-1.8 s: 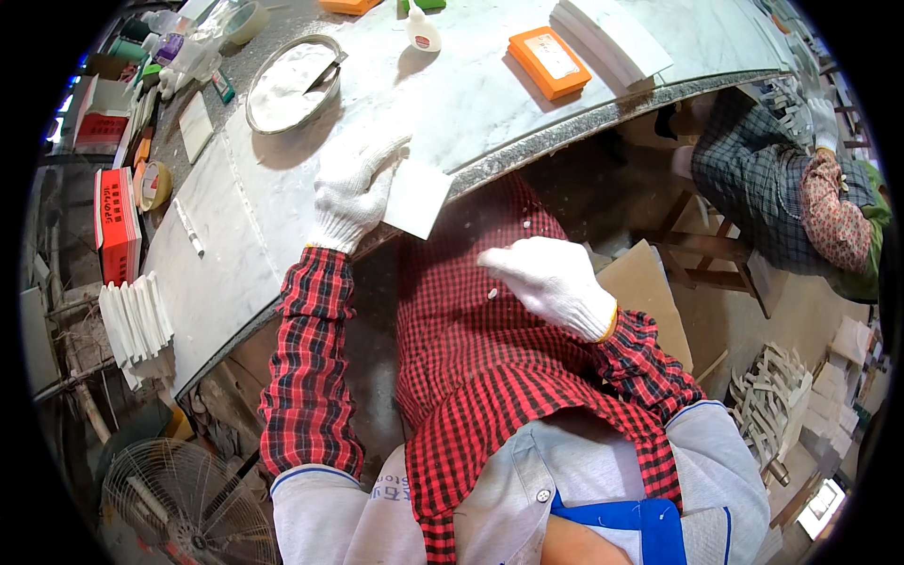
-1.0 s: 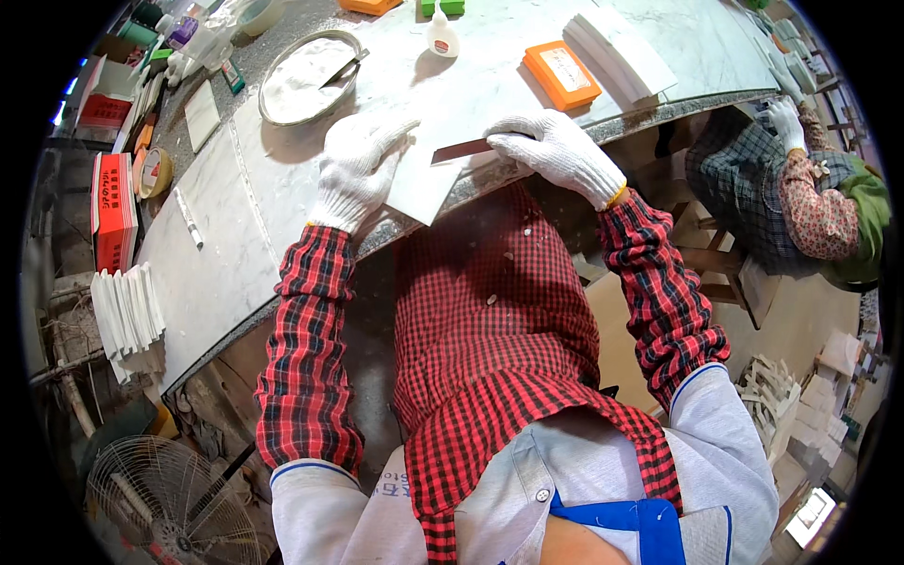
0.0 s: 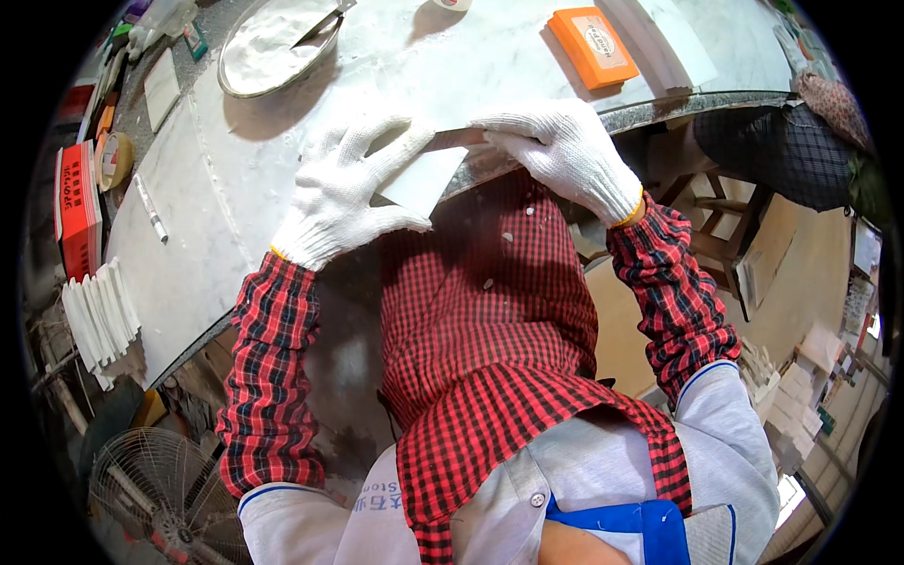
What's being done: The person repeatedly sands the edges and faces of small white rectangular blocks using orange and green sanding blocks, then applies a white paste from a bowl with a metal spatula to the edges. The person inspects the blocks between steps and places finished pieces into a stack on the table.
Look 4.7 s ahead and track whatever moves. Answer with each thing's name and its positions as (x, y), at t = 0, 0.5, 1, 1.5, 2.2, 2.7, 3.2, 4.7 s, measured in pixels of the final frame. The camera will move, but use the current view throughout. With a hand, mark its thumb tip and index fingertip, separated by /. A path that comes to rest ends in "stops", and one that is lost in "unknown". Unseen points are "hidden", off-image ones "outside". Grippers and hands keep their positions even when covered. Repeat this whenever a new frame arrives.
white rectangular tile: (412, 174) (414, 175) (416, 180) (368, 146) (407, 167) (410, 174) (379, 151) (576, 148)
flat metal scraper blade: (458, 138) (457, 140) (457, 150) (621, 155) (459, 134) (454, 155) (570, 161) (329, 23)
orange sanding block: (592, 48) (592, 48) (592, 48) (592, 48) (592, 48) (592, 48) (592, 48) (623, 183)
left hand: (411, 226)/(424, 130) (418, 223)/(426, 128) (420, 225)/(426, 134) (487, 256)/(482, 135) (425, 221)/(413, 135) (428, 217)/(427, 133) (509, 298)/(532, 239) (562, 184)/(583, 103)
right hand: (493, 136)/(478, 120) (495, 141)/(477, 129) (492, 162)/(476, 143) (632, 184)/(625, 165) (495, 140)/(477, 120) (486, 173)/(474, 144) (578, 197)/(575, 167) (639, 191)/(632, 155)

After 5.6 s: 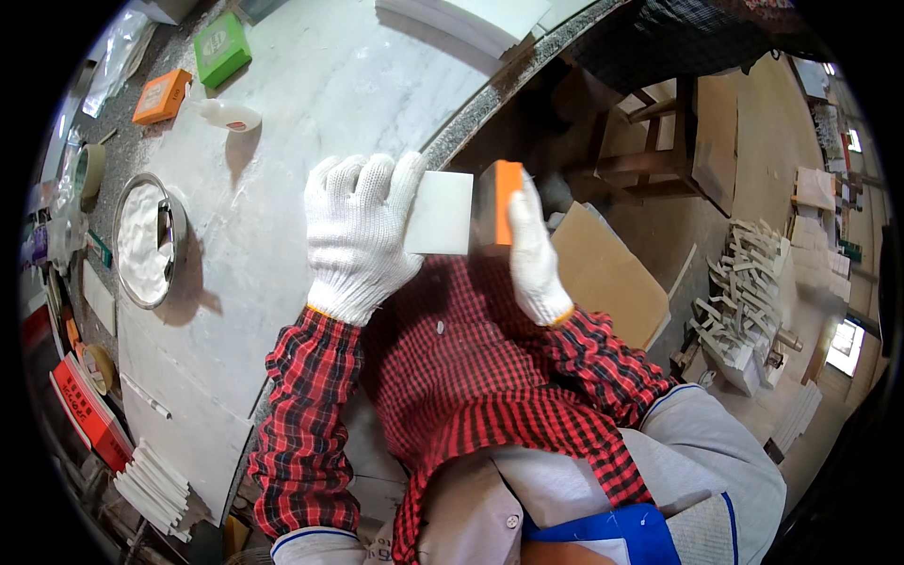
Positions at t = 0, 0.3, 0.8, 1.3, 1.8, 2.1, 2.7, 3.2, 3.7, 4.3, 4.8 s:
white rectangular tile: (428, 213) (429, 214) (436, 254) (417, 273) (422, 266) (417, 276) (410, 247) (346, 392) (406, 427) (405, 401) (379, 390)
orange sanding block: (500, 205) (486, 220) (520, 195) (460, 233) (506, 231) (461, 242) (480, 92) (422, 82) (422, 82) (422, 82) (346, 153)
left hand: (415, 215)/(418, 154) (410, 215)/(416, 154) (414, 236)/(441, 191) (391, 254)/(434, 185) (400, 247)/(430, 186) (404, 250)/(423, 187) (387, 230)/(407, 178) (310, 376)/(361, 291) (374, 408)/(422, 334) (398, 377)/(412, 323) (380, 374)/(389, 314)
right hand: (515, 194)/(507, 169) (480, 232)/(512, 169) (532, 186)/(526, 148) (457, 235)/(445, 197) (512, 228)/(503, 185) (464, 267)/(457, 203) (467, 112)/(486, 46) (366, 252)/(347, 150) (380, 211)/(361, 181) (344, 296)/(328, 217) (352, 193)/(328, 119)

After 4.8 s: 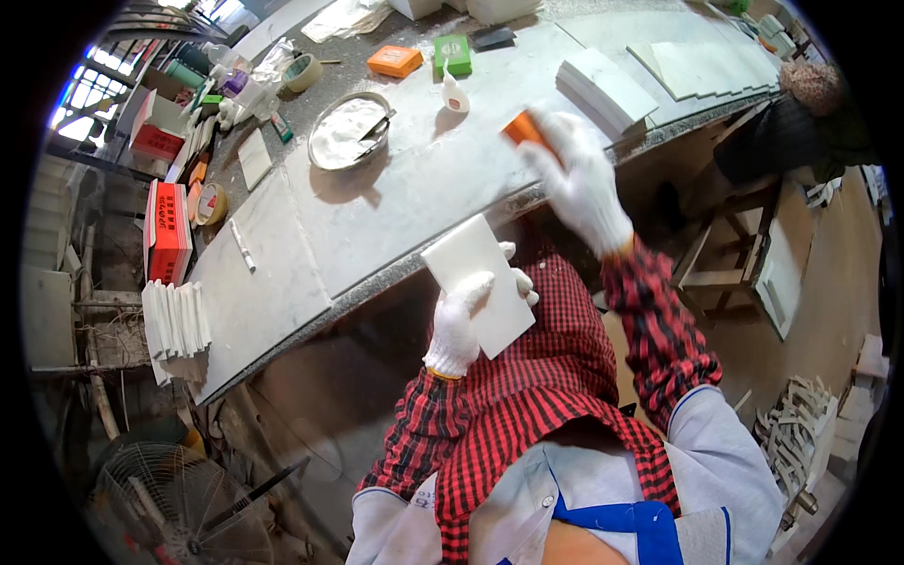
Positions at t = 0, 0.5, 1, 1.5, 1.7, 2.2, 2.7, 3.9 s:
white rectangular tile: (479, 284) (486, 291) (488, 278) (456, 252) (475, 248) (513, 272) (503, 273) (629, 102)
orange sanding block: (528, 136) (487, 200) (505, 199) (527, 125) stops
left hand: (482, 279)/(506, 251) (476, 271)/(492, 246) (447, 241)/(492, 235) (389, 221)/(459, 210) (427, 210)/(458, 208) (456, 220)/(452, 201) (437, 234)/(458, 213) (512, 308)/(515, 285)
right hand: (523, 158)/(528, 113) (490, 233)/(491, 178) (499, 218)/(510, 166) (525, 135)/(539, 103) (496, 240)/(493, 186) (532, 251)/(519, 229) (528, 254)/(515, 235) (642, 77)/(640, 73)

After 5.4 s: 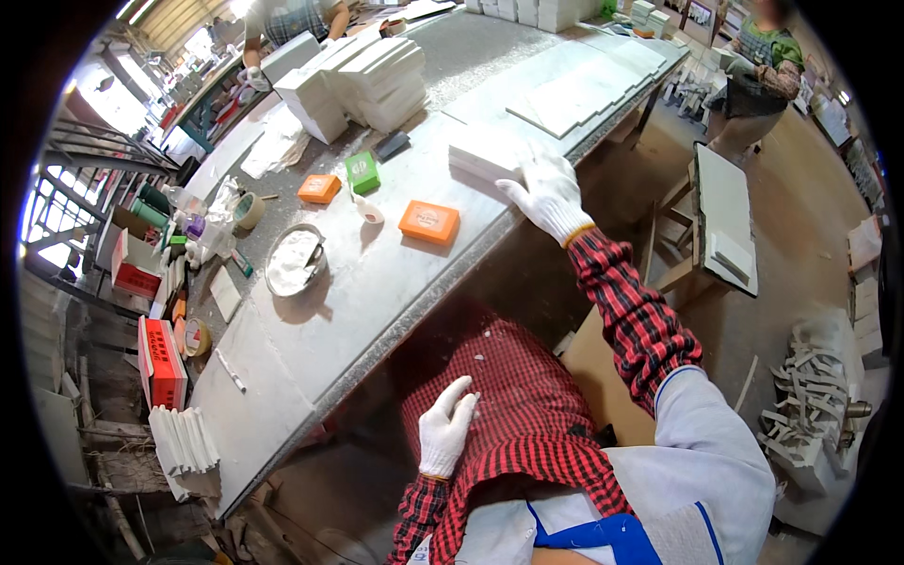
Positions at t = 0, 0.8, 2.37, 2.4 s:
white rectangular tile: (494, 147) (528, 151) hidden hidden
left hand: (470, 398)/(464, 380) (466, 385)/(463, 368) (271, 536)/(263, 515) (269, 529)/(264, 510)
right hand: (502, 182)/(517, 144) (485, 178)/(476, 161) (285, 543)/(272, 543) (276, 537)/(268, 535)

